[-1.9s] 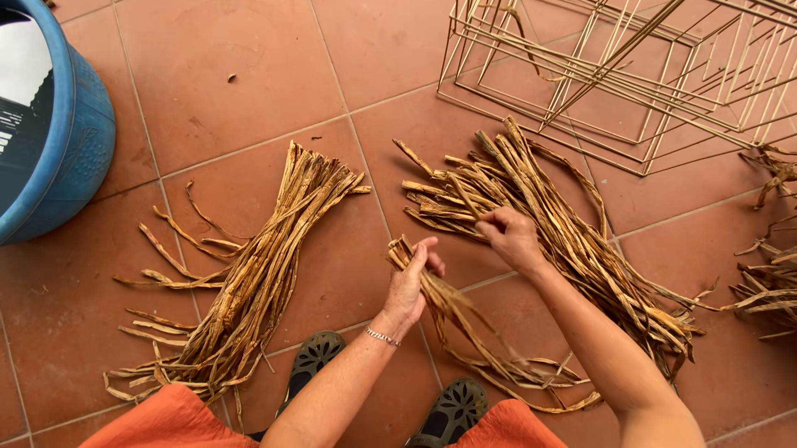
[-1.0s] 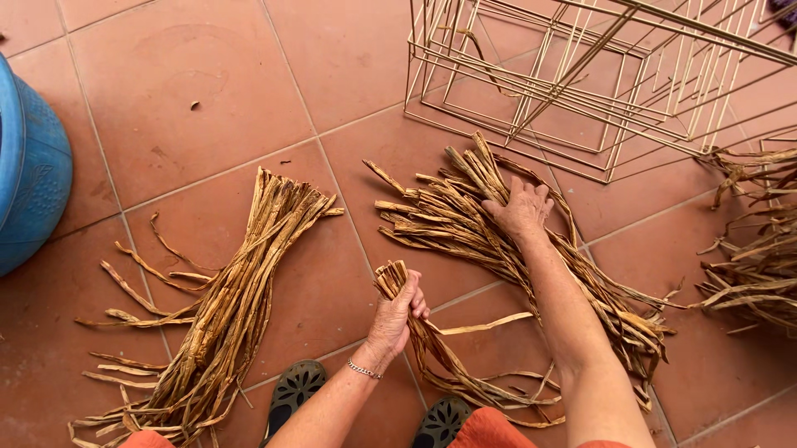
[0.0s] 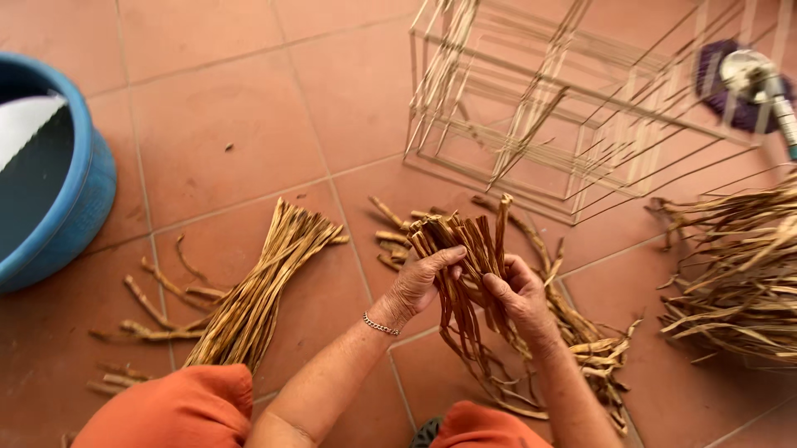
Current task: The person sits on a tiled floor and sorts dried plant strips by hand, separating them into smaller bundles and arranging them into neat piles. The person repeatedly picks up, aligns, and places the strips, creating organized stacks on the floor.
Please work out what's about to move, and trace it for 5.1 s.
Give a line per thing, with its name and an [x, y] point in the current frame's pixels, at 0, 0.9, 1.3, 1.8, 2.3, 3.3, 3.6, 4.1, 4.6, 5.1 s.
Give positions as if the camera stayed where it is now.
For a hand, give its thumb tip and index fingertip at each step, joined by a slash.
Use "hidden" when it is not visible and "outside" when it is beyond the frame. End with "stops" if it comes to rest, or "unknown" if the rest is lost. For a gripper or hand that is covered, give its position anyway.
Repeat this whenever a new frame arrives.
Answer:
bundle of dried plant strips: [453, 286] [469, 274] [446, 259] [454, 249] [419, 241] [392, 216] [281, 199] [210, 208] [285, 295] [294, 294]
left hand: [462, 248]/[462, 243] [488, 246]/[494, 236] [463, 237]/[467, 220] [482, 254]/[483, 240] [446, 213]/[443, 197] [410, 206]/[407, 201] [259, 142]/[264, 137] [227, 204]/[228, 156] [322, 251]/[301, 255] [310, 269]/[297, 261]
right hand: [488, 278]/[488, 266] [491, 265]/[484, 251] [464, 246]/[462, 249] [426, 217]/[428, 166] [383, 233]/[403, 140] [404, 256]/[416, 225] [381, 287]/[390, 273] [403, 325]/[395, 295] [417, 319]/[414, 295] [428, 318]/[426, 301]

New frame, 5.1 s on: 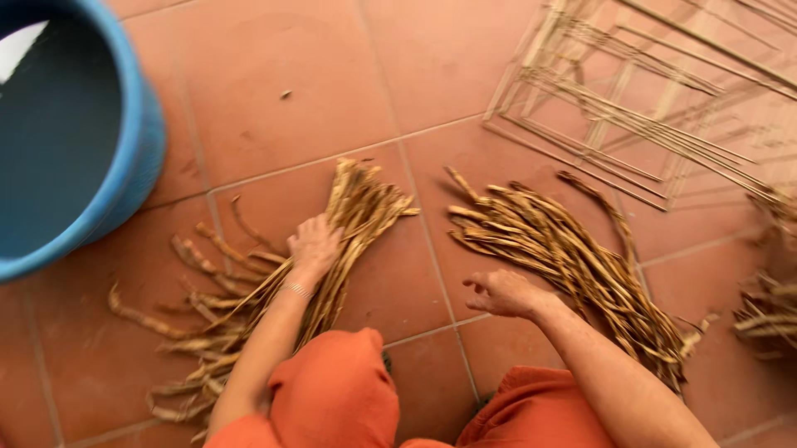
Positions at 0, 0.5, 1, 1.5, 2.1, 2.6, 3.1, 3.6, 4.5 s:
bundle of dried plant strips: hidden hidden [581, 257] [599, 251] [505, 257] [469, 259] [404, 256] [384, 276] [391, 292]
handful of dried plant strips: hidden hidden hidden hidden hidden hidden hidden [567, 271] [565, 238]
left hand: [339, 230]/[325, 220] [328, 237]/[301, 203] [337, 228]/[324, 199] [397, 222]/[400, 205] [470, 196]/[493, 175] [463, 199]/[487, 193] [367, 150]/[381, 168] [407, 191]/[392, 196] [429, 236]/[424, 233]
right hand: [471, 302]/[468, 280] [588, 228]/[629, 203] [548, 255]/[574, 235] [575, 233]/[574, 235] [505, 267]/[483, 264] [476, 260]/[455, 259] [466, 338]/[465, 346] [548, 277]/[556, 264] [562, 232]/[561, 226]

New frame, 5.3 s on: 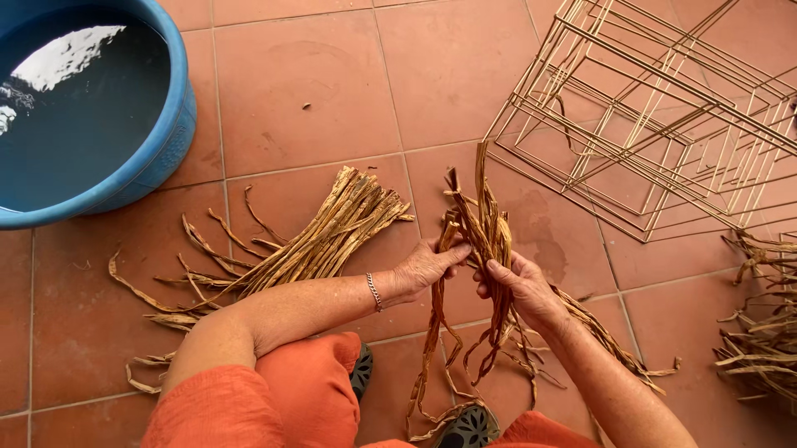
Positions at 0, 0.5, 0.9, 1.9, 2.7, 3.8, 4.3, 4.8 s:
bundle of dried plant strips: [437, 305] [432, 287] [431, 286] [435, 280] [432, 276] [432, 294] [433, 293] [438, 289]
handful of dried plant strips: [496, 259] [486, 256] [492, 260] [484, 268] [497, 263] [481, 273] [467, 275] hidden
left hand: [468, 248]/[468, 255] [449, 225]/[453, 229] [450, 230]/[456, 238] [443, 202]/[446, 212] [444, 215]/[448, 227] [455, 253]/[463, 257] [458, 250]/[458, 255] [446, 238]/[458, 247]
right hand: [493, 261]/[481, 257] [485, 266]/[478, 270] [487, 264]/[481, 259] [480, 274]/[472, 271] [491, 255]/[484, 252] [468, 270]/[461, 256] [458, 275]/[453, 275] [457, 292]/[459, 260]

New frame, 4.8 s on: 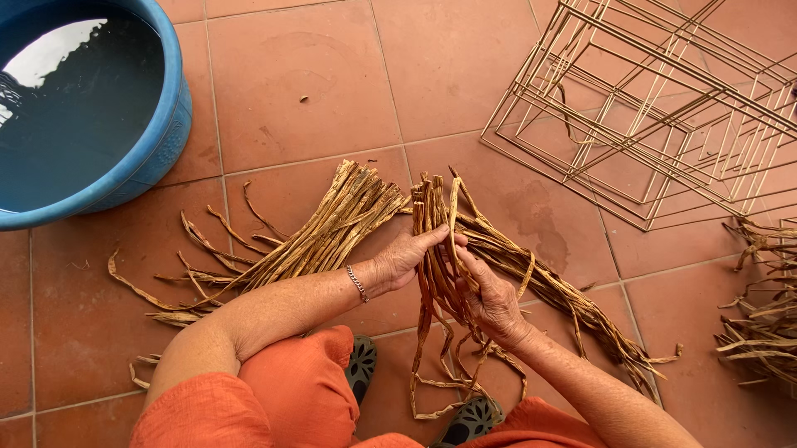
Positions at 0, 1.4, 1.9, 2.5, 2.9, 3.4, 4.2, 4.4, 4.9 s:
bundle of dried plant strips: [438, 280] [442, 265] [426, 254] [425, 273] [422, 273] [398, 280] [394, 288] [398, 283] [435, 282]
single curved dried strip: [565, 111] [565, 111] [545, 99] [464, 219] [447, 264] hidden hidden hidden hidden
left hand: [446, 229]/[457, 238] [463, 237]/[464, 247] [442, 227]/[443, 236] [442, 228]/[447, 237] [441, 227]/[451, 230] [426, 241]/[427, 248] [424, 252]/[413, 255] [428, 249]/[423, 250] [463, 242]/[466, 242]
right hand: [458, 283]/[459, 251] [528, 178]/[529, 166] [531, 137]/[534, 131] [484, 252]/[471, 242] [465, 293]/[454, 284] [479, 290]/[482, 283] [498, 244]/[501, 237] [501, 239]/[508, 233] [470, 243]/[483, 242]

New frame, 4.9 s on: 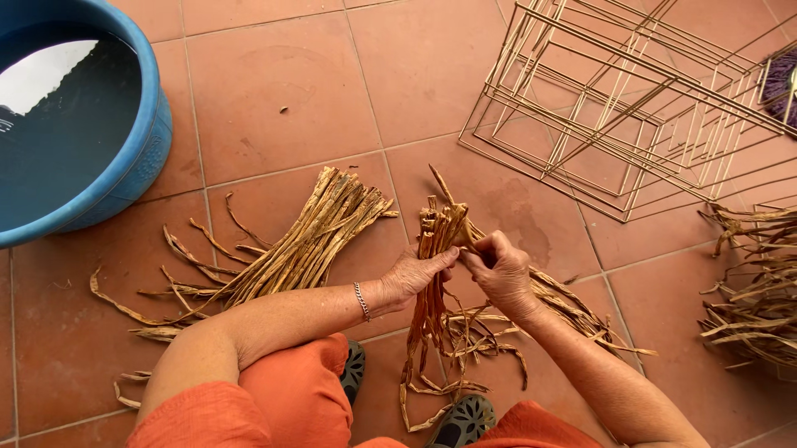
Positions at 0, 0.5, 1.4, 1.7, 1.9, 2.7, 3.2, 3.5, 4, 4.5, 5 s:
bundle of dried plant strips: [430, 292] [430, 275] [388, 274] [387, 275] [388, 280] [409, 286] [418, 285] [404, 272] [362, 250] [371, 275] [385, 271]
left hand: [455, 251]/[459, 251] [443, 232]/[454, 234] [415, 232]/[402, 242] [412, 237]/[401, 243] [410, 242]/[406, 243] [431, 250]/[436, 250] [439, 260]/[437, 250] [421, 228]/[421, 229] [379, 210]/[375, 202] [384, 226]/[373, 247] [406, 230]/[401, 231]
right hand: [463, 252]/[476, 250] [454, 295]/[454, 284] [482, 279]/[489, 260] [476, 264]/[480, 257] [476, 264]/[484, 258] [461, 265]/[455, 269] [431, 267]/[427, 260] [429, 303]/[423, 304] [548, 357]/[553, 351] [545, 316]/[549, 336] [491, 271]/[497, 279]

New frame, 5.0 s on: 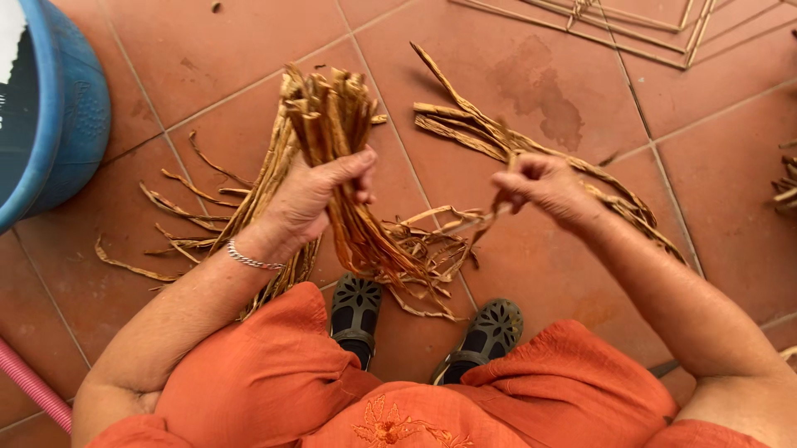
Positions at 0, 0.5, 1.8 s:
bundle of dried plant strips: [350, 212] [385, 218] [361, 221]
left hand: [365, 156]/[364, 157] [406, 186]/[413, 169] [383, 188]/[381, 182]
right hand: [502, 179]/[511, 187] [403, 215]/[409, 202] [489, 162]/[496, 146]

